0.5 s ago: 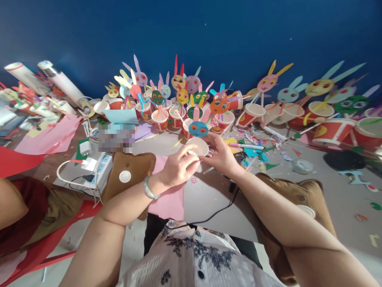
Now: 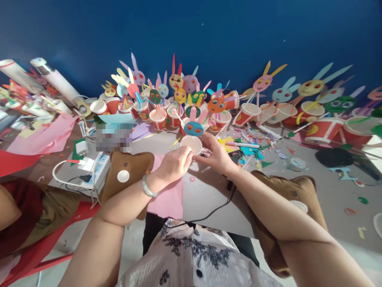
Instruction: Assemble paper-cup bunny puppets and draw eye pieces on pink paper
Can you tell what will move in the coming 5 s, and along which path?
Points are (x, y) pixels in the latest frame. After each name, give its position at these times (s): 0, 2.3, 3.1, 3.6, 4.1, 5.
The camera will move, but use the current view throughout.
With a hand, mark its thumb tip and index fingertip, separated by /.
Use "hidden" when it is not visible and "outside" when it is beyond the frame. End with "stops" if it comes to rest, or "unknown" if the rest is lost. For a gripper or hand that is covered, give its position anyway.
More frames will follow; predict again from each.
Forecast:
paper-cup puppet with blue bunny face: (192, 144) (175, 138) stops
black hot glue gun: (235, 160) (243, 171) (237, 181) (234, 178) (232, 185) (227, 187)
small pink paper cutout: hidden (204, 165) (210, 189) (212, 188) (202, 171) (204, 170)
left hand: (190, 153)/(189, 157) (206, 165)/(203, 168) (218, 189)/(207, 194) (216, 189)/(208, 190) (203, 171)/(202, 176) (205, 170)/(203, 175)
right hand: (192, 157)/(197, 132) (235, 183)/(240, 197) (212, 187)/(214, 185) (212, 184)/(218, 187) (222, 189)/(226, 204) (217, 191)/(223, 209)

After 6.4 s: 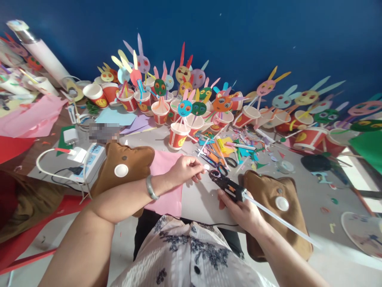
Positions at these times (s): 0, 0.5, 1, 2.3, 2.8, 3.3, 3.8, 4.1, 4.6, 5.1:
black hot glue gun: (228, 186) (229, 173) (222, 160) (215, 164) stops
small pink paper cutout: (207, 167) (200, 151) (201, 156) (191, 139) (191, 140) (192, 141) (193, 141) (191, 141) hidden hidden
left hand: (208, 166)/(204, 172) (200, 151)/(196, 157) (199, 155)/(196, 159) (184, 139)/(186, 139) (185, 140)/(186, 143) (186, 141)/(187, 144) (187, 141)/(187, 145) (187, 142)/(188, 146) (188, 143)/(188, 148) (189, 146)/(189, 148)
right hand: (217, 189)/(222, 207) (225, 181)/(229, 171) (218, 166)/(215, 163) (201, 142)/(203, 146) (201, 141)/(205, 146) (200, 141)/(207, 147) (201, 141)/(209, 142) (200, 143)/(204, 140) (199, 142)/(206, 139) (214, 148)/(217, 144)

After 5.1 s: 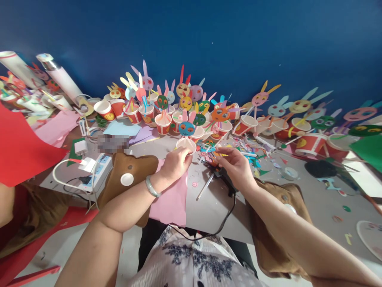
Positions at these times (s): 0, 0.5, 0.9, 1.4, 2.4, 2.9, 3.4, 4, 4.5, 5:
black hot glue gun: (222, 174) (227, 177) (229, 175) (243, 185) (242, 181) (239, 182) (241, 179) (243, 179) (241, 191) (228, 194)
small pink paper cutout with red markings: (195, 184) (195, 184) (195, 184) (199, 183) (214, 187) (216, 184) (213, 184) (214, 181) (205, 171) (206, 173)
left hand: (191, 154)/(191, 157) (193, 159)/(193, 158) (198, 182)/(195, 181) (200, 183)/(197, 186) (219, 186)/(214, 184) (215, 184)/(214, 185) (221, 188)/(211, 189) (219, 184)/(211, 185) (205, 172)/(202, 175) (209, 174)/(203, 176)
right hand: (215, 156)/(217, 152) (227, 185)/(230, 175) (230, 184)/(231, 174) (229, 190)/(228, 187) (217, 184)/(222, 184) (218, 184)/(223, 182) (216, 183)/(221, 184) (219, 180)/(220, 184) (227, 192)/(224, 193) (218, 198)/(221, 210)

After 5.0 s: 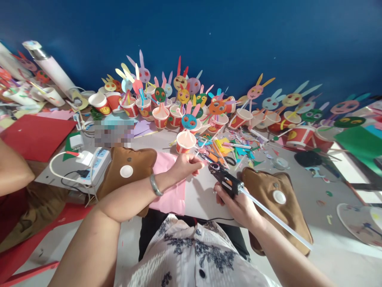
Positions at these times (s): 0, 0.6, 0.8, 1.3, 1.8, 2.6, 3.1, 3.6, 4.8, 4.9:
black hot glue gun: (226, 179) (223, 179) (223, 180) (222, 181) (223, 180) (222, 178) (222, 177) (221, 176) (222, 168) (222, 168)
small pink paper cutout with red markings: (204, 163) (206, 164) (205, 163) (206, 162) (206, 162) (205, 161) (204, 160) (203, 160) (205, 152) (205, 153)
left hand: (207, 165)/(201, 167) (210, 164)/(202, 168) (211, 165)/(201, 168) (211, 164)/(202, 168) (212, 163)/(201, 168) (209, 163)/(201, 167) (208, 161)/(200, 166) (208, 162)/(201, 166) (205, 155)/(199, 158) (206, 157)/(201, 160)
right hand: (215, 186)/(218, 197) (214, 185)/(219, 201) (213, 185)/(218, 201) (212, 185)/(218, 201) (213, 185)/(218, 200) (212, 184)/(218, 199) (212, 183)/(218, 198) (212, 182)/(217, 196) (215, 158)/(213, 154) (213, 157)/(210, 152)

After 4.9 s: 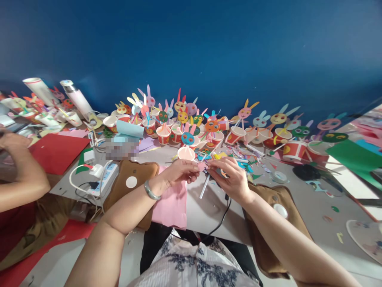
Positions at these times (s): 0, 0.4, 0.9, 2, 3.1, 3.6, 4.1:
paper-cup puppet with blue bunny face: (186, 153) (186, 153) (186, 153) (186, 158) (193, 159) (192, 165) (191, 169)
left hand: (202, 169)/(199, 172) (207, 175)/(201, 179) (175, 155)/(172, 148) (172, 161)/(176, 160) (189, 154)/(185, 153) (193, 158)/(190, 159) (195, 159)/(192, 161)
right hand: (209, 169)/(206, 164) (206, 173)/(203, 174) (210, 174)/(211, 176) (192, 169)/(191, 170) (202, 172)/(201, 173) (206, 174)/(203, 174) (204, 178)/(203, 181)

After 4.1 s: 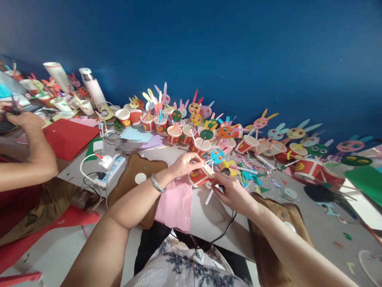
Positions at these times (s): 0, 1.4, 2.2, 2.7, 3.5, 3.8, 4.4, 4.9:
right hand: (214, 184)/(212, 187) (203, 158)/(207, 160) (204, 160)/(210, 161) (202, 161)/(205, 164) (202, 160)/(207, 163) (202, 159)/(208, 163) (205, 163)/(209, 166) (208, 162)/(210, 164)

